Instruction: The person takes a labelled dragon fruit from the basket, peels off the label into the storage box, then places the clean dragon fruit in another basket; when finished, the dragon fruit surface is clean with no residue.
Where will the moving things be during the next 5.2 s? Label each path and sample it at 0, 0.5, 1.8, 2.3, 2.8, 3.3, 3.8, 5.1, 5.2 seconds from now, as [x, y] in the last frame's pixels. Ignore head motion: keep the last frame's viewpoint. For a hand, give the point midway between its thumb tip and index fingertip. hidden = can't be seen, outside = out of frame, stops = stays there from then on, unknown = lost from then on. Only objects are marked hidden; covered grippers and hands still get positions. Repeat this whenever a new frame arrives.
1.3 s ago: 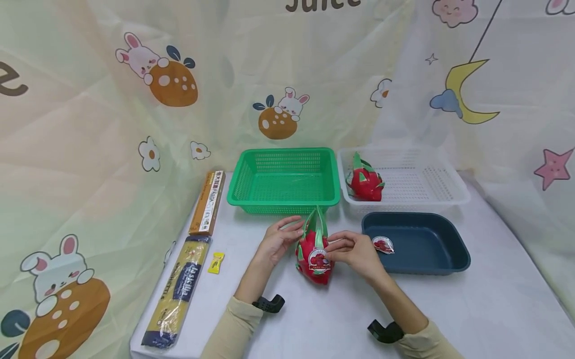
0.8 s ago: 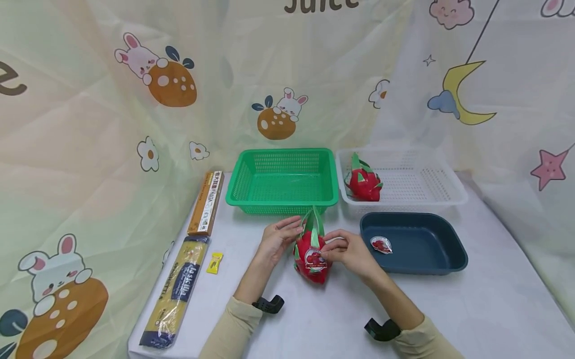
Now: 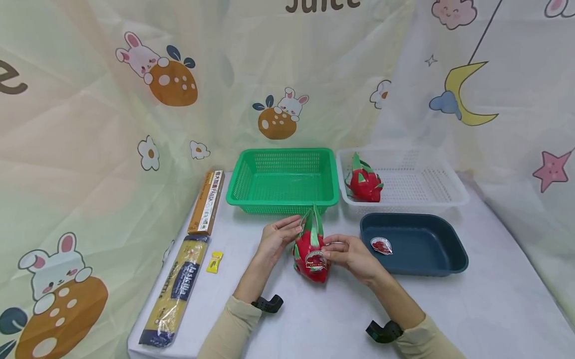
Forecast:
round red and white label: [315, 261] [327, 239] [394, 236] [404, 229] [403, 238] [406, 245] stops
right hand: [326, 249] [338, 231] [398, 223] [405, 216] [403, 227] [408, 235] [414, 231] [361, 228] [352, 233]

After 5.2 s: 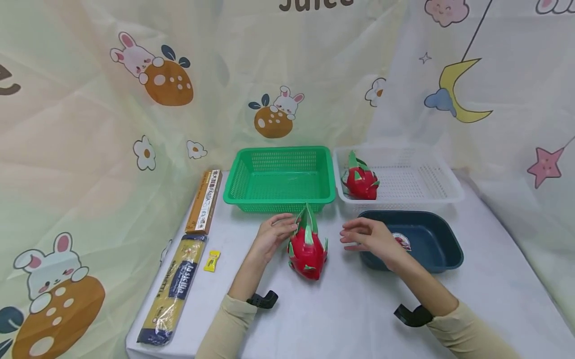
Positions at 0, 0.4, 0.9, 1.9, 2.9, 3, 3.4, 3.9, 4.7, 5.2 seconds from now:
red dragon fruit: [307, 253] [307, 253] [307, 254] [322, 250] [372, 202] [378, 197] [396, 181] [412, 170] [407, 174] [404, 179]
left hand: [296, 220] [296, 221] [297, 222] [303, 217] [331, 204] [334, 206] [340, 206] [342, 202] stops
right hand: [348, 231] [331, 240] [329, 242] [345, 237] [402, 190] [407, 185] [424, 169] [437, 158] [434, 161] [427, 169]

